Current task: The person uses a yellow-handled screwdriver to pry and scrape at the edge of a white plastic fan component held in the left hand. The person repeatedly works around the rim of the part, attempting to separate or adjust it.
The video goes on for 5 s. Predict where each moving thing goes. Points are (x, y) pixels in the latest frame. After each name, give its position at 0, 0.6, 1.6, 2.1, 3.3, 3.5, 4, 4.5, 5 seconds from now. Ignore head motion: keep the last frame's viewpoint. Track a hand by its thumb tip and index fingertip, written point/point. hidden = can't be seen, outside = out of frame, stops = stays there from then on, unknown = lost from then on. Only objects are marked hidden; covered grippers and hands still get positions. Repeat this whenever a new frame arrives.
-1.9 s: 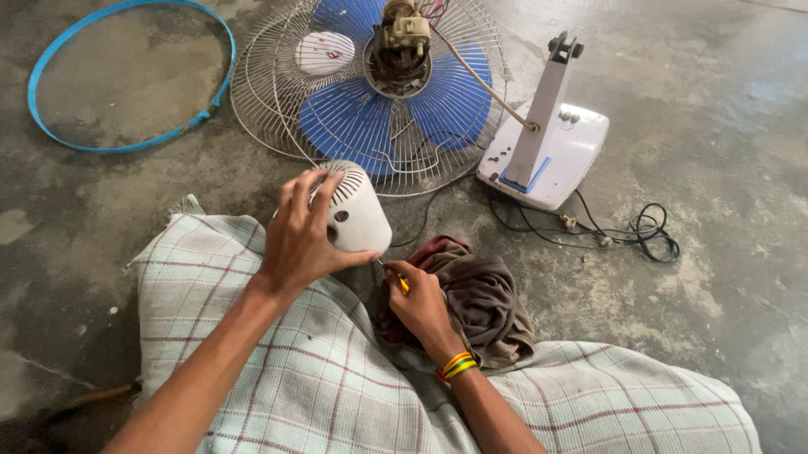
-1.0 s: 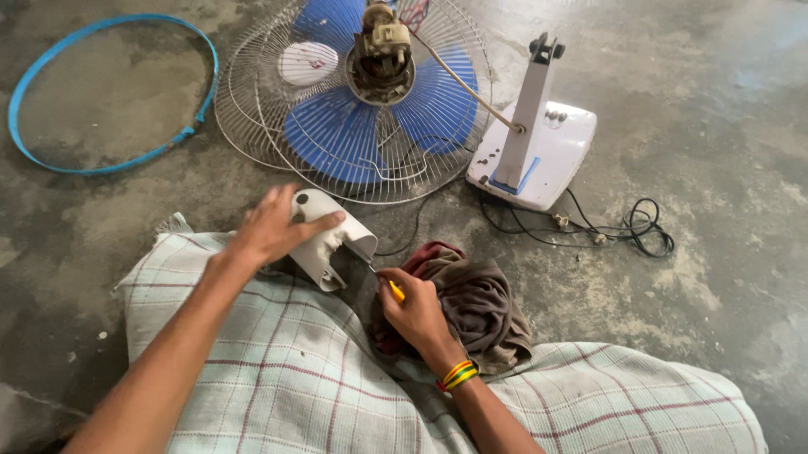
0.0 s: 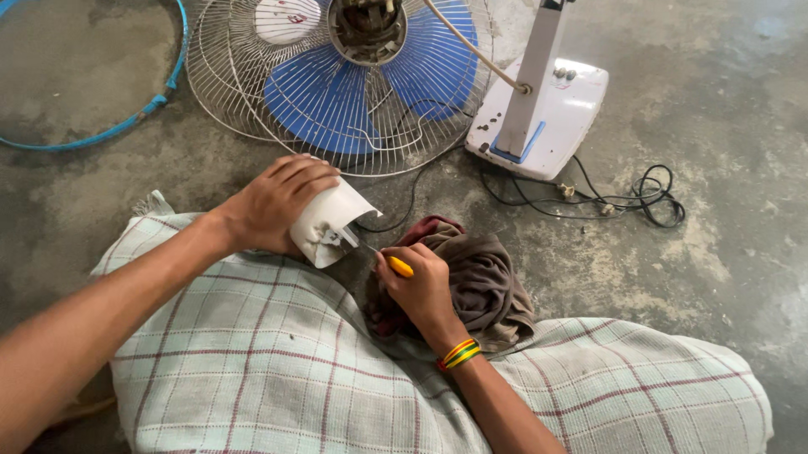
left hand: (318, 253)/(335, 179) (316, 243)/(347, 174) stops
right hand: (378, 259)/(384, 252) (372, 268)/(377, 254) (370, 261)/(384, 268) stops

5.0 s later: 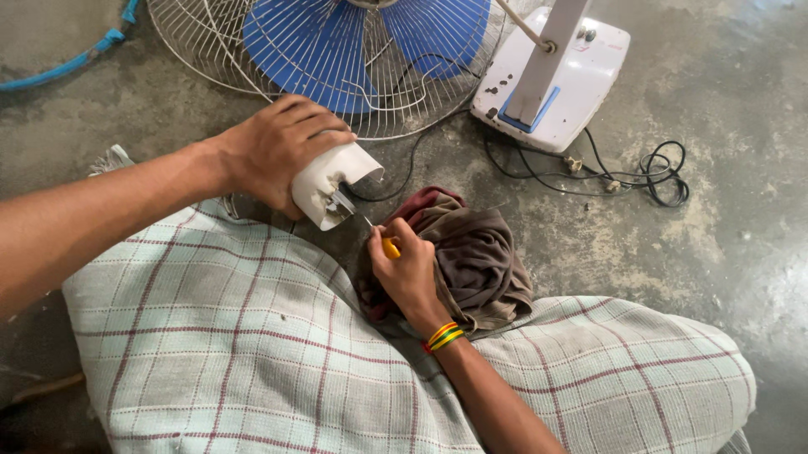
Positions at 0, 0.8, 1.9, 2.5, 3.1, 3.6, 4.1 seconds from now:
yellow-handled screwdriver: (381, 237) (382, 237) (382, 220) (396, 229) (378, 235) (374, 241) (367, 240)
left hand: (310, 215)/(350, 138) (311, 214)/(351, 139) (317, 214)/(353, 137) (321, 225)/(349, 143) (325, 229)/(324, 155) (327, 230)/(328, 155) (328, 228)/(331, 161)
right hand: (371, 231)/(386, 240) (375, 229)/(389, 238) (378, 213)/(384, 224) (388, 223)/(402, 230) (372, 241)/(375, 230) (366, 246)/(373, 237) (359, 242)/(372, 243)

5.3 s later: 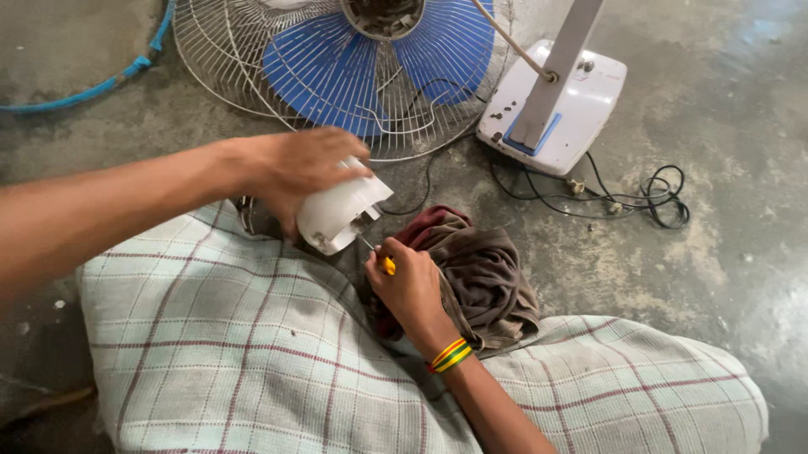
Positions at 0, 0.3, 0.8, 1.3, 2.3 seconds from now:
white plastic fan motor cover: (337, 204) (351, 206) (351, 204) stops
yellow-handled screwdriver: (380, 256) (380, 248) (385, 256) (386, 248) (384, 238)
left hand: (288, 234)/(372, 172) (309, 232)/(395, 180) stops
right hand: (372, 254)/(382, 257) (374, 251)/(382, 252) (374, 252)/(384, 254) (376, 247)/(387, 249) (376, 237)/(379, 231)

